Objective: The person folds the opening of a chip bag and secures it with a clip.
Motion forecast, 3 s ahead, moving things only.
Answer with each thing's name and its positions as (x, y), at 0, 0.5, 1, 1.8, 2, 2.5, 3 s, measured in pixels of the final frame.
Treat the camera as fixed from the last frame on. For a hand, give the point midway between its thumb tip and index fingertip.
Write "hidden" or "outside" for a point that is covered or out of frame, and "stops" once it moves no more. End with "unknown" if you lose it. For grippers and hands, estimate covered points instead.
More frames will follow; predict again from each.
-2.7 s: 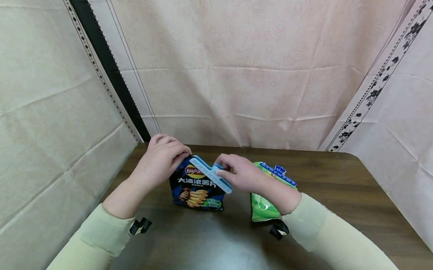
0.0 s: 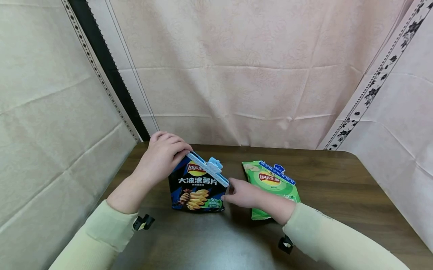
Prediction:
dark blue Lay's chip bag: (197, 187) (197, 187) (198, 185) (198, 187) (198, 188) (196, 194) (196, 196)
left hand: (188, 153) (189, 152) (190, 150) (193, 145) (196, 147) (197, 158) (197, 163)
right hand: (221, 194) (219, 205) (219, 207) (221, 217) stops

